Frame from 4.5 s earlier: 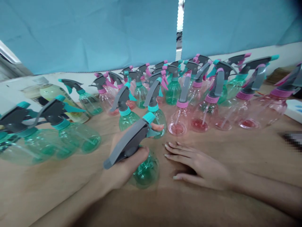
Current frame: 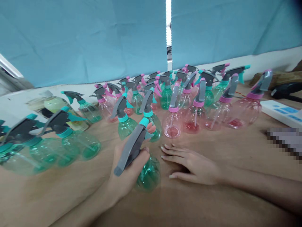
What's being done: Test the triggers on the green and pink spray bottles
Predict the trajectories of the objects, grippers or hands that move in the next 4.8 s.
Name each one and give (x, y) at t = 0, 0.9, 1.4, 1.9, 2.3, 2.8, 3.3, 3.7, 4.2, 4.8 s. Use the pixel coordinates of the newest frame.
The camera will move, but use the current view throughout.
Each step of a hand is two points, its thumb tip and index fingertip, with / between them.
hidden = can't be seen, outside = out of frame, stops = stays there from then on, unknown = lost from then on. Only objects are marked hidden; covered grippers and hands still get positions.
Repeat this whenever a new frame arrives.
left hand: (149, 147)/(155, 144) (153, 147)/(156, 137) (152, 150)/(152, 137) unknown

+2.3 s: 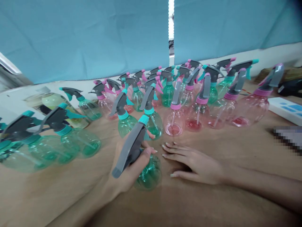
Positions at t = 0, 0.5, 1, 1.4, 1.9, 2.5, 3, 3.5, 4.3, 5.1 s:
green spray bottle with grey and teal trigger head: (143, 159) (143, 162) (144, 159) (144, 160) (144, 160) (144, 160) (143, 160) (142, 164) (140, 171) (96, 146)
green spray bottle with grey and teal trigger head: (126, 120) (126, 120) (126, 120) (126, 120) (126, 120) (126, 120) (126, 120) (126, 120) (126, 120) (128, 126)
left hand: (150, 149)/(152, 138) (151, 149)/(157, 145) (152, 149)/(157, 149) (152, 149)/(156, 145) (152, 148)/(156, 149) (153, 148)/(156, 151) (151, 147)/(155, 140) unknown

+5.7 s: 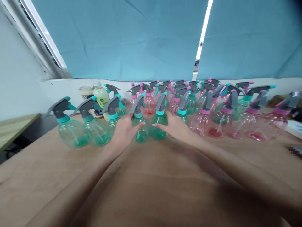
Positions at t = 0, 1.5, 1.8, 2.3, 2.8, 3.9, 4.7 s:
green spray bottle with grey and teal trigger head: (160, 120) (199, 154) (205, 151) (203, 152) (203, 152) hidden (202, 154)
left hand: (144, 122)/(139, 119) (221, 134)/(215, 123) (227, 133)/(221, 127) (220, 141)/(215, 129) (219, 138)/(216, 133) unknown
right hand: (154, 124)/(163, 112) (202, 179)/(194, 139) (206, 180)/(197, 150) (208, 179)/(198, 157) (208, 180)/(198, 156) unknown

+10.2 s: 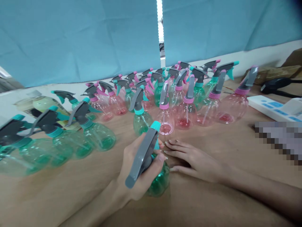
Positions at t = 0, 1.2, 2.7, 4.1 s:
left hand: (161, 155)/(162, 148) (160, 153)/(163, 156) (160, 153)/(160, 152) (160, 154)/(164, 149)

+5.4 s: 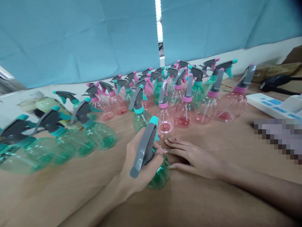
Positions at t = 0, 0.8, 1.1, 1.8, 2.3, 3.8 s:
green spray bottle with grey and teal trigger head: (153, 161) (152, 162) (151, 164) (149, 168) (147, 169) (117, 127)
right hand: (172, 168)/(164, 150) (172, 168)/(164, 150) (171, 168)/(163, 149) (171, 168)/(163, 150) (171, 169)/(163, 151) (137, 129)/(146, 110)

